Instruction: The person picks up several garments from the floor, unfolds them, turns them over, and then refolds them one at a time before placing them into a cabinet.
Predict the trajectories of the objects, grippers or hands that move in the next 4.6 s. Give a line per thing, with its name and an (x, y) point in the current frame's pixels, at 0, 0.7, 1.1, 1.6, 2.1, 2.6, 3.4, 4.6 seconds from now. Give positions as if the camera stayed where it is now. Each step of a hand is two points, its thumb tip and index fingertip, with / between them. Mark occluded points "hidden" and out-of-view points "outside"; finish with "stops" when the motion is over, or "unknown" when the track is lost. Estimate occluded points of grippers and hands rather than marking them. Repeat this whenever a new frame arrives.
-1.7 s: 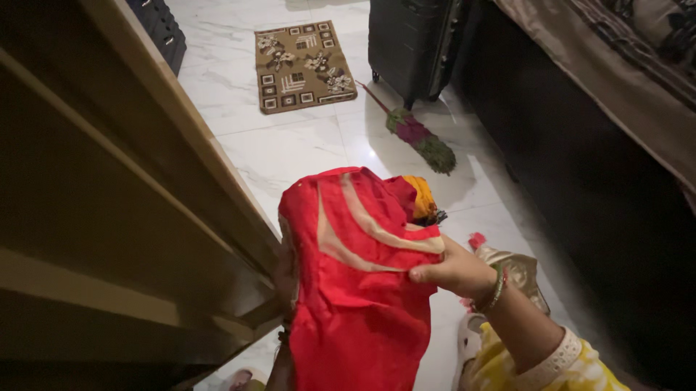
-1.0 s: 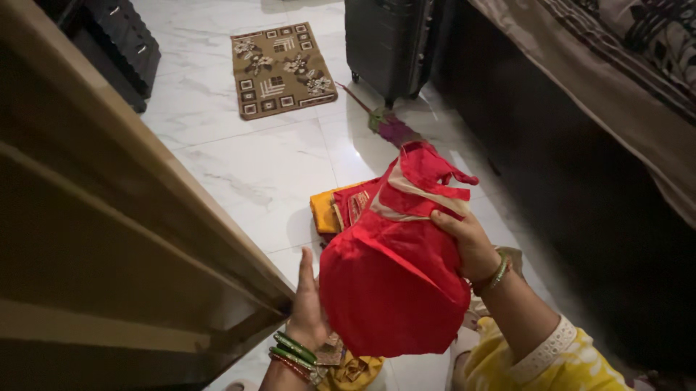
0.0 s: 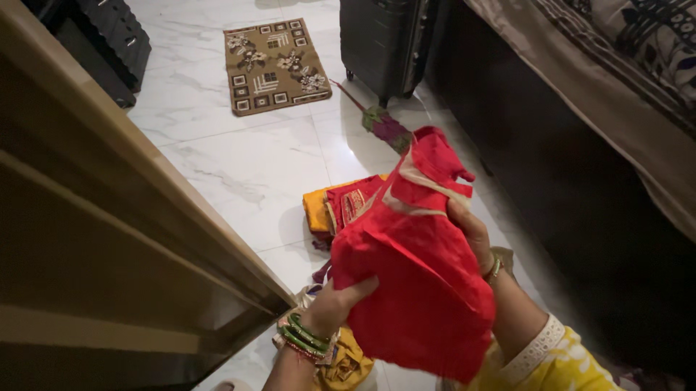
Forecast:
red blouse with beige trim: (413, 266) (385, 253) (383, 259) (389, 243) (368, 249) (373, 287) (351, 309) (364, 250)
left hand: (372, 282)/(378, 265) (345, 264)/(349, 272) (362, 284)/(365, 268) (364, 279)/(356, 258) (348, 288)/(341, 279) (355, 309)/(344, 299) (318, 291)/(292, 255) (337, 266)/(343, 263)
right hand: (454, 200)/(424, 189) (440, 189)/(420, 197) (447, 188)/(417, 193) (449, 219)/(423, 203) (392, 269)/(400, 210) (400, 314)/(400, 258) (369, 302)/(361, 293) (418, 225)/(397, 224)

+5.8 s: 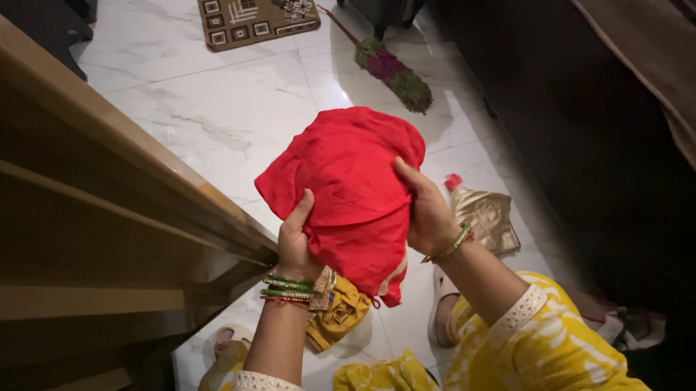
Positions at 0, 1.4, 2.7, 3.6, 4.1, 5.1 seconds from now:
red blouse with beige trim: (348, 195) (358, 168) (347, 211) (345, 205) stops
gold blouse with blue piping: (323, 288) (323, 288) (323, 288) (323, 288) (287, 298) (332, 215)
left hand: (305, 190)/(324, 175) (272, 194)/(298, 161) (358, 267)/(363, 259) (344, 300)/(312, 277) (290, 314)/(288, 313) (340, 300)/(308, 229)
right hand: (399, 159)/(372, 164) (409, 160)/(394, 136) (348, 256)/(334, 244) (365, 247)/(351, 245) (369, 235)/(354, 224) (344, 236)/(353, 192)

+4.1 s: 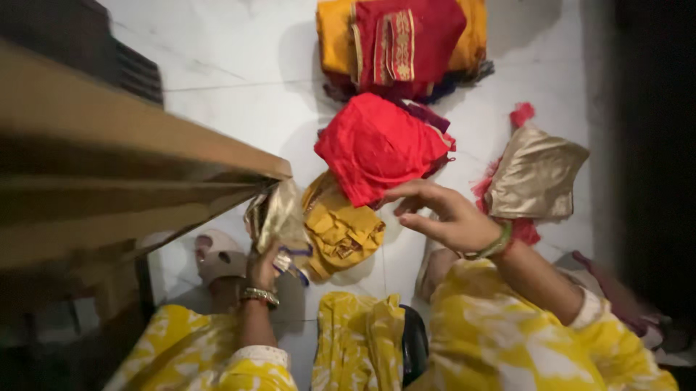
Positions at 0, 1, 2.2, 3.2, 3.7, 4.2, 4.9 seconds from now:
gold blouse with blue piping: (276, 220) (369, 239) (297, 281) (369, 233) (367, 209) (340, 179) (366, 311)
left hand: (276, 241)/(275, 235) (341, 367)/(320, 235) (224, 235)/(316, 200) (229, 199)/(271, 195) (316, 238)/(374, 197) (337, 205)/(344, 201) (259, 208)/(320, 176)
right hand: (405, 220)/(388, 195) (381, 290)/(416, 189) (302, 378)/(304, 243) (514, 198)/(502, 156) (364, 236)/(382, 162) outside/(328, 164) (400, 311)/(389, 236)

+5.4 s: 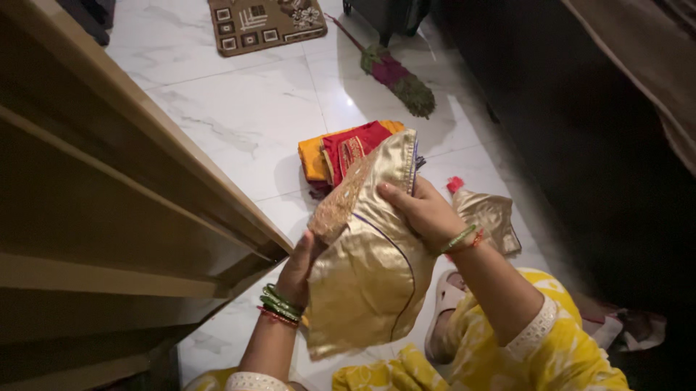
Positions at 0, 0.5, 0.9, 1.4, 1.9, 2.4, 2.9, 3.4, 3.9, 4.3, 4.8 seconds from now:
gold blouse with blue piping: (364, 250) (361, 213) (352, 211) (343, 223) (352, 274) (369, 281) (353, 253) (323, 195) (343, 213) (360, 199) (323, 192)
left hand: (306, 229)/(338, 215) (342, 234)/(326, 203) (331, 225)/(293, 186) (327, 236)/(311, 186) (324, 224)/(293, 187) (330, 246)/(347, 223) (293, 230)/(314, 212) (290, 214)/(300, 206) (289, 217)/(320, 203) (307, 212)/(325, 195) (285, 206)/(299, 194)
right hand: (383, 186)/(376, 184) (386, 179)/(382, 175) (387, 179)/(432, 152) (368, 244)/(364, 209) (372, 245)/(372, 245) (378, 206)/(370, 213) (391, 179)/(375, 186) (368, 248)/(345, 258) (434, 198)/(419, 209) (356, 250)/(338, 265) (361, 287)/(349, 282)

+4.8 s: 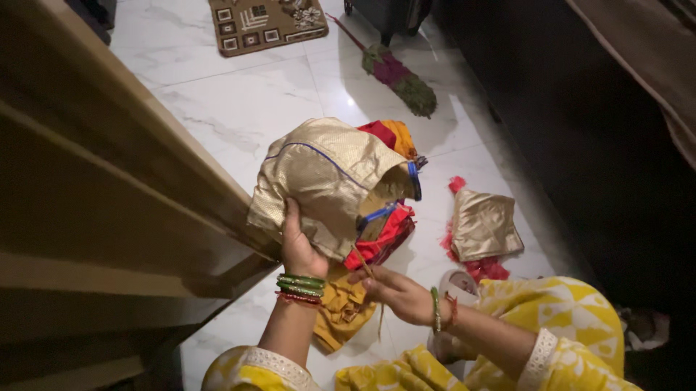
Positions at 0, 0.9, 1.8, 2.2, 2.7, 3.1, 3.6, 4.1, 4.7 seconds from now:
gold blouse with blue piping: (326, 190) (379, 237) (374, 176) (375, 195) (366, 223) (372, 211) stops
mustard yellow embroidered blouse: (343, 310) (343, 310) (343, 310) (343, 310) (343, 310) (343, 310) (343, 310) (347, 256) (334, 282)
left hand: (289, 203)/(302, 192) (329, 231)/(350, 214) (327, 189)/(330, 172) (345, 216)/(354, 223) (352, 243)/(347, 248) (375, 245)/(346, 210) (351, 262)/(311, 252) (368, 313)/(338, 292) (337, 323)/(332, 318)
right hand: (365, 285)/(352, 280) (399, 225)/(363, 236) (418, 151)/(400, 160) (403, 160)/(396, 163) (385, 195)/(387, 186) (357, 220)/(350, 205) (354, 225)/(350, 205) (387, 320)/(401, 312) (384, 322)/(371, 325)

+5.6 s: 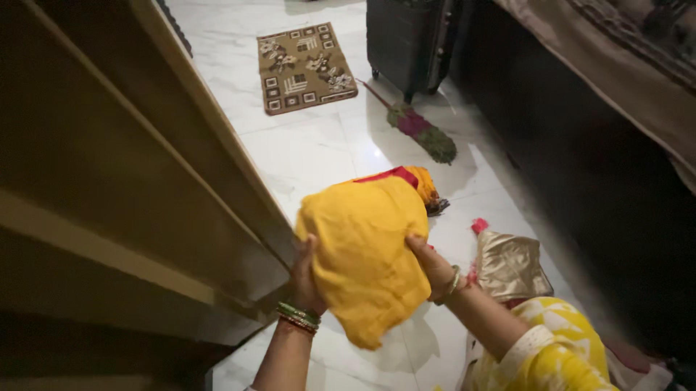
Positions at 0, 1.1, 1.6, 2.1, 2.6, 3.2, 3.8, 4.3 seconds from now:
mustard yellow embroidered blouse: (364, 255) (350, 245) (352, 248) (359, 256) (361, 255) (356, 238) (358, 236) (403, 252)
left hand: (311, 235)/(339, 221) (321, 238)/(345, 225) (323, 251)/(331, 236) (335, 256)/(345, 243) (336, 263)/(345, 246) (317, 251)/(335, 229) (310, 233)/(342, 211) (393, 265)/(349, 210)
right hand: (411, 236)/(379, 236) (378, 271)/(366, 264) (409, 261)/(396, 237) (378, 240)/(396, 207) (379, 255)/(386, 225) (393, 275)/(380, 266) (393, 292)/(395, 291) (424, 211)/(420, 206)

